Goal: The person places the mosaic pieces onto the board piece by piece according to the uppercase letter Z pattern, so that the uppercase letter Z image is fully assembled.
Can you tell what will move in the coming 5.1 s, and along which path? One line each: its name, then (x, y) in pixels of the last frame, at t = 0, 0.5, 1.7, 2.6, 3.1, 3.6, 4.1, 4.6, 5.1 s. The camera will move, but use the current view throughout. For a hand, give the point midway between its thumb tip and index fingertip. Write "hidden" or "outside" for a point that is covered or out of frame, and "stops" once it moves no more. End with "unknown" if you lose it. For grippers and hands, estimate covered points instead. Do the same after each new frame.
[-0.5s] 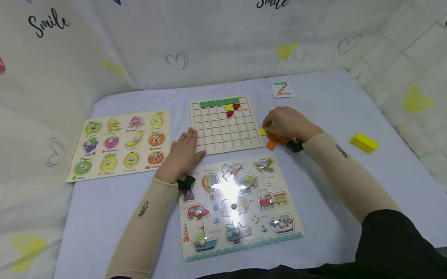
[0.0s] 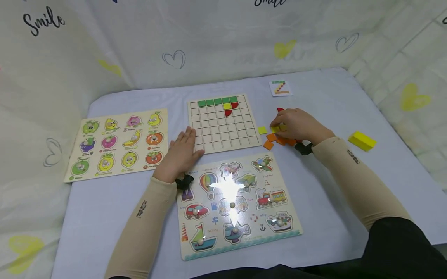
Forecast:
yellow square tile: (275, 129) (271, 127) (226, 113) (220, 114) stops
red quarter-circle tile: (280, 109) (280, 109) (280, 109) (280, 109) (283, 110) (285, 111) (285, 112) (270, 113) (242, 116)
right hand: (281, 132) (276, 128) (230, 115) (235, 115) (268, 111) (292, 111) (290, 115) (276, 116) (247, 119)

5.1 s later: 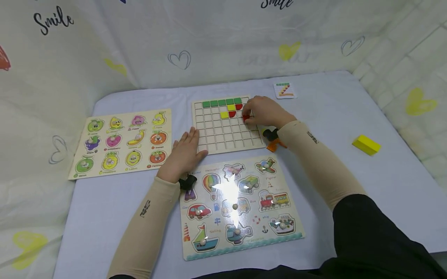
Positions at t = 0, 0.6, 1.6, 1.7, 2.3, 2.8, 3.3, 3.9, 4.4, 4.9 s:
red quarter-circle tile: (247, 118) (226, 118) (224, 122) stops
yellow square tile: (266, 133) (266, 133) (266, 133) (266, 133) (270, 132) (260, 128) (232, 123) (217, 123) stops
right hand: (251, 120) (230, 122) (261, 127) (264, 130) (277, 134) (266, 130) (236, 124) (221, 125) (222, 124) (250, 124)

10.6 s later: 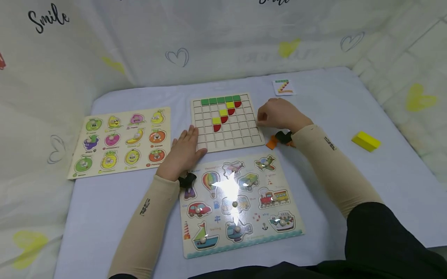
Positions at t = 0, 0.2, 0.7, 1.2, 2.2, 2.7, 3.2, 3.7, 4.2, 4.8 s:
yellow square tile: (292, 125) (293, 125) (294, 125) (294, 127) (229, 121) (211, 126) stops
right hand: (266, 124) (280, 124) (299, 126) (301, 128) (234, 123) (215, 128) (215, 129) (249, 128) (273, 144) (276, 145)

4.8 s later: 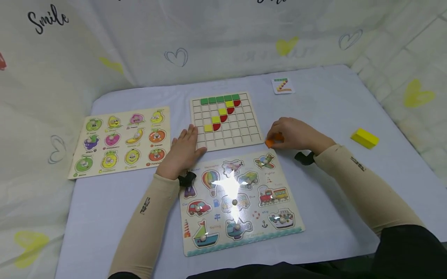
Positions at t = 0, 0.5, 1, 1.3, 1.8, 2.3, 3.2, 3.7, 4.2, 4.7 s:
orange square tile: (269, 143) (250, 137) (224, 135) (213, 135) stops
orange square tile: (277, 137) (277, 137) (277, 137) (277, 137) (277, 137) (278, 137) (279, 138) (267, 133) (233, 133) (218, 135)
right hand: (276, 144) (256, 138) (228, 136) (217, 135) (214, 136) (242, 135) (286, 139) (272, 136) (237, 135) (223, 136)

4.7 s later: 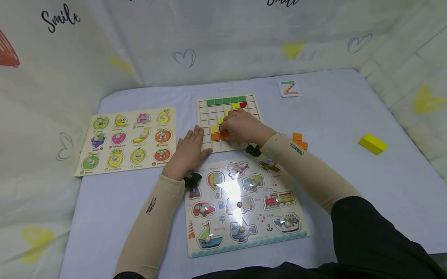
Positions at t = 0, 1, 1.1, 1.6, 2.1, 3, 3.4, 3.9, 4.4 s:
orange square tile: (298, 136) hidden hidden (295, 133) (292, 134) (237, 133) (233, 134) stops
right hand: (229, 137) (257, 133) (265, 133) (296, 134) (298, 136) (241, 136) (237, 137) (253, 135) (286, 142)

